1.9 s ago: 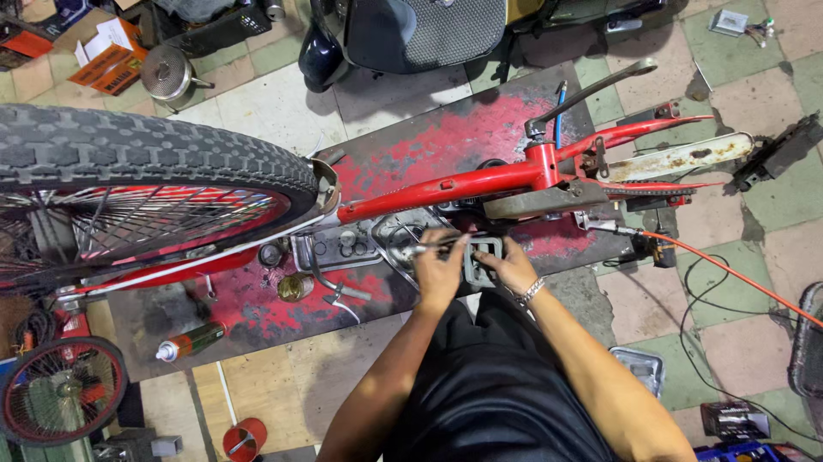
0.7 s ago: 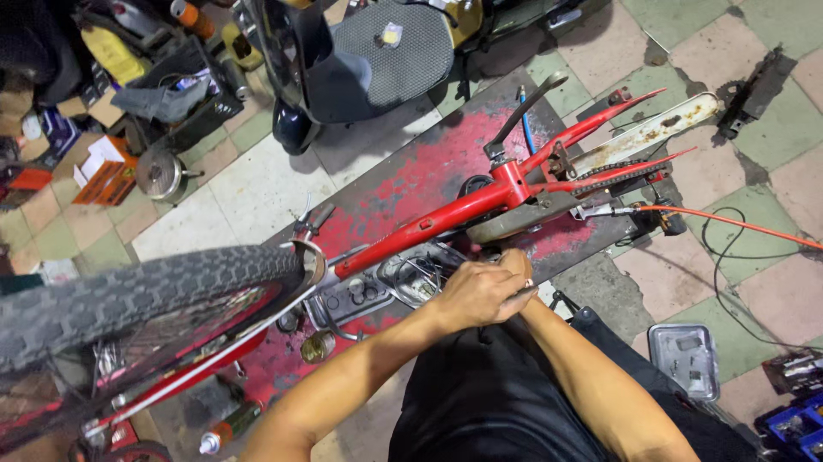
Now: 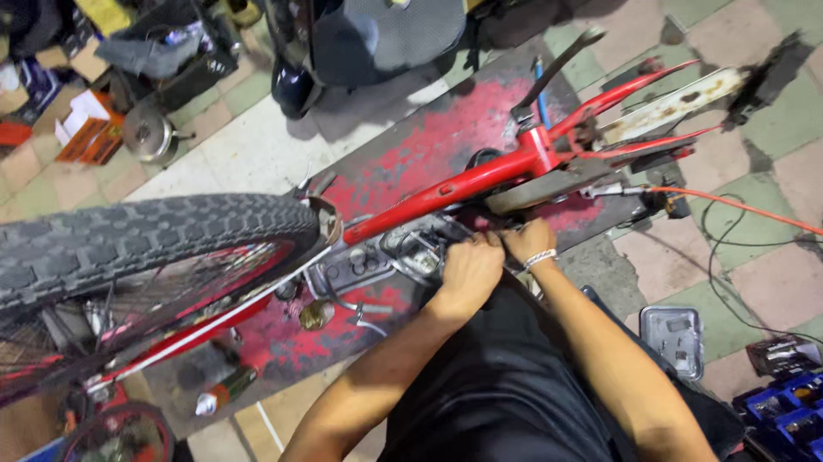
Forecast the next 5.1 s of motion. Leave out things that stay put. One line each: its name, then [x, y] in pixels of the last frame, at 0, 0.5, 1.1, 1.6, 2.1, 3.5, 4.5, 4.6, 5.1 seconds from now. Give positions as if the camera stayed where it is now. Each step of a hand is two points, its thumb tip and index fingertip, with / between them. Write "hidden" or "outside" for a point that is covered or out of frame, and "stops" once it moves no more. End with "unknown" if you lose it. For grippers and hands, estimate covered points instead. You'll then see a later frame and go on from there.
silver wrench: [499, 232] [532, 280] [570, 334] [545, 293] [544, 218] [536, 15] [539, 19] stops
grey bicycle pedal: hidden [492, 244] [513, 270] stops
grey bicycle pedal: hidden hidden [461, 264] [449, 281] [577, 243] [579, 16] [578, 24] stops
left hand: [491, 247]/[486, 238] [502, 272]/[499, 271] [451, 274]/[441, 283] [447, 282]/[444, 289] [555, 241]/[539, 194] [577, 33]/[562, 44] stops
right hand: [498, 232]/[513, 220] [478, 247]/[504, 236] [553, 329]/[571, 319] [528, 289]/[536, 278] [576, 266]/[582, 239] [604, 40]/[578, 35] [592, 67]/[577, 59] stops

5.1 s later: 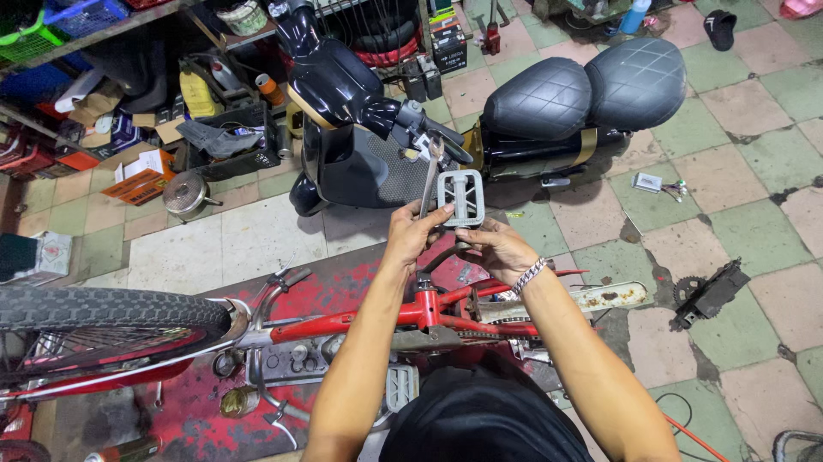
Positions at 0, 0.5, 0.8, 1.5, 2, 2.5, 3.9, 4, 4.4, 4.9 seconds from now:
silver wrench: [428, 186] [433, 183] [430, 185] [437, 188] [435, 188] [436, 187] [435, 190] [463, 197] [577, 224] [562, 239]
left hand: [451, 207]/[445, 210] [453, 207]/[448, 210] [449, 208]/[448, 212] [448, 212]/[450, 219] [448, 212]/[449, 219] [450, 212]/[450, 219] [428, 207]/[425, 193] [445, 219]/[444, 203] [448, 198]/[442, 193] [466, 213]/[472, 215]
right hand: [467, 232]/[464, 221] [470, 232]/[464, 217] [472, 230]/[468, 218] [470, 231]/[466, 209] [471, 233]/[467, 212] [469, 232]/[471, 209] [498, 217]/[521, 175] [495, 227]/[499, 186] [542, 220]/[539, 214] [541, 231]/[529, 234]

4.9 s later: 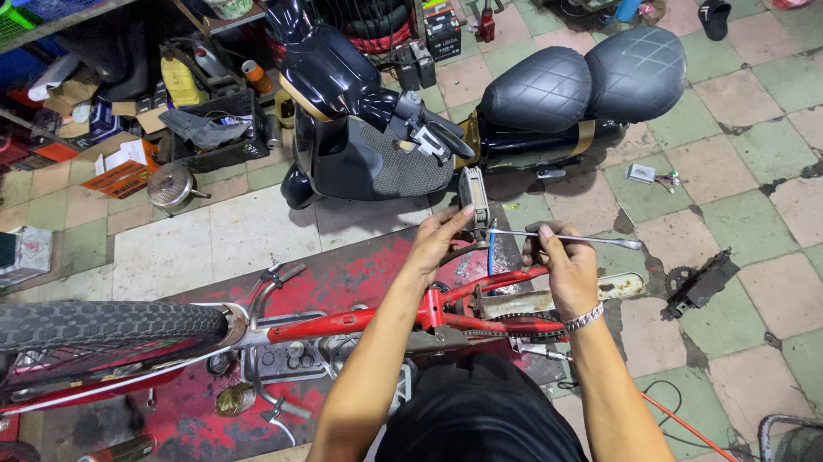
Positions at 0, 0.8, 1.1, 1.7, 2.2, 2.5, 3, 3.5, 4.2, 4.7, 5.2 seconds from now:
silver wrench: [566, 237] hidden hidden [466, 227] [459, 230] [456, 232] [451, 234] [506, 191] [543, 209] [503, 218] [455, 229]
dark metal crank arm: [457, 252] [451, 253] [451, 254] [456, 256] [459, 258] [455, 255] [474, 257] [474, 256] [461, 255] [458, 256] [454, 262]
left hand: [468, 210]/[474, 211] [449, 229]/[454, 237] [448, 243]/[454, 252] [492, 226]/[471, 213] [466, 230]/[480, 234] [460, 231]/[466, 243] [418, 218]/[404, 222] [502, 194]/[492, 175] [450, 195]/[451, 191] [472, 244]/[487, 225] [437, 235]/[435, 217]
right hand: [544, 229]/[532, 232] [472, 237]/[475, 254] [462, 241]/[472, 260] [480, 238]/[486, 229] [508, 229]/[509, 247] [468, 240]/[476, 258] [536, 228]/[526, 217] [508, 223]/[515, 214] [516, 219]/[504, 219] [495, 231]/[478, 233] [474, 247]/[515, 206]

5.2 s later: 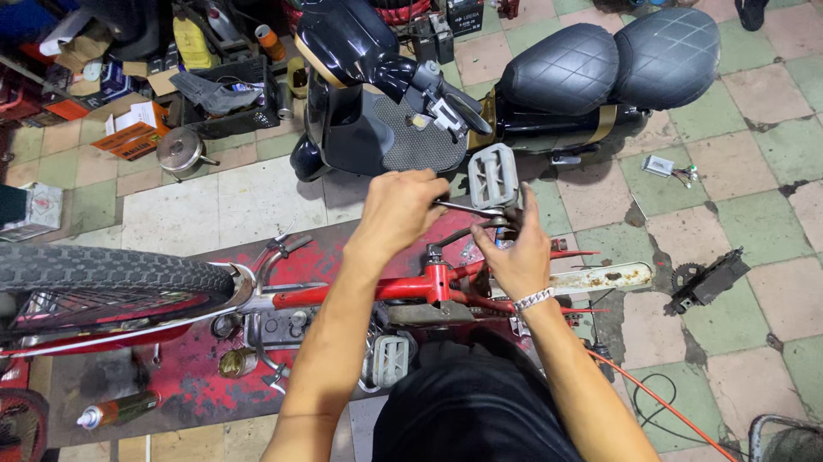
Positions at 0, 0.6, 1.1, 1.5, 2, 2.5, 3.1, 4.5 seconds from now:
silver wrench: [460, 208] [493, 192] [532, 172] [531, 213] [507, 208] [471, 201] hidden [573, 211]
left hand: [442, 213]/[441, 195] [464, 202]/[467, 197] [551, 180]/[544, 129] [450, 175]/[459, 179] [464, 227]/[475, 217] [465, 200]/[459, 178] [462, 188]/[467, 172] [537, 186]/[534, 167]
right hand: [478, 228]/[522, 188] [471, 215]/[512, 187] [497, 213]/[522, 185] [514, 203]/[497, 207] [497, 218]/[473, 216] [480, 224]/[521, 191] [516, 211]/[501, 207] [529, 207]/[512, 218]

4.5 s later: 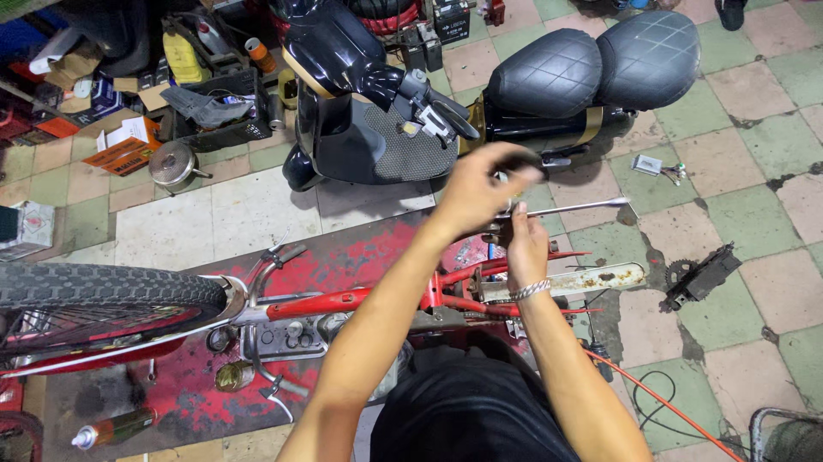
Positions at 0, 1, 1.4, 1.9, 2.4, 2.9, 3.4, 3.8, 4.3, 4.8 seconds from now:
silver wrench: [566, 208] hidden hidden [450, 212] [517, 208] [594, 203] [582, 219] [571, 216] [536, 217] [534, 212]
dark metal crank arm: hidden [452, 235] [457, 231] [458, 235] [467, 246] [446, 248] [467, 237] [467, 237] [483, 225] [481, 223]
left hand: [527, 183]/[524, 164] [470, 241]/[483, 234] [471, 233]/[482, 232] [433, 211]/[426, 203] [501, 213]/[489, 193] [587, 214]/[579, 202] [563, 225]/[562, 223] [566, 214]/[566, 193] [507, 237]/[499, 228] [503, 230]/[494, 224]
right hand: [521, 205]/[505, 216] [493, 211]/[467, 208] [459, 237]/[457, 229] [472, 229]/[473, 240] [475, 239]/[473, 243] [469, 244]/[482, 238] [513, 277]/[523, 266] [573, 221]/[592, 225] [545, 230]/[548, 224] [537, 223]/[541, 218]

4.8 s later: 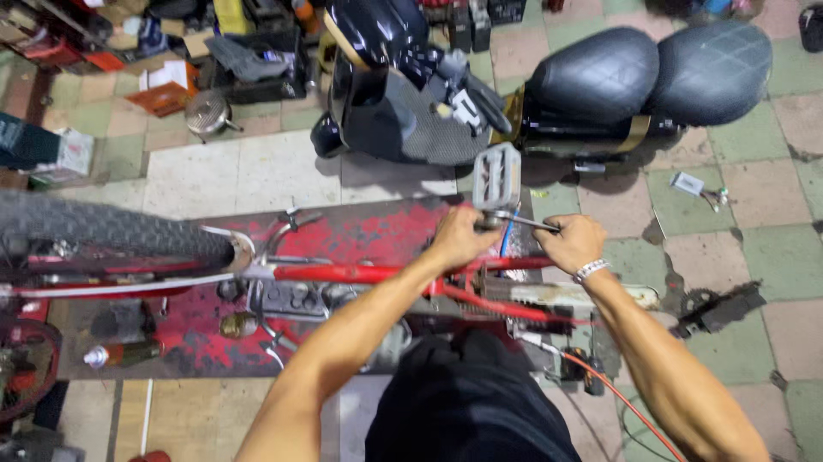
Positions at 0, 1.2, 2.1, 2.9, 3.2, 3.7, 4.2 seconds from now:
silver wrench: [534, 225] [473, 248] [451, 249] [444, 251] stops
left hand: [499, 237]/[491, 230] [398, 231]/[396, 226] stops
right hand: [535, 236]/[540, 232] [487, 273]/[486, 251] [464, 269]/[468, 248] [448, 266]/[455, 251] stops

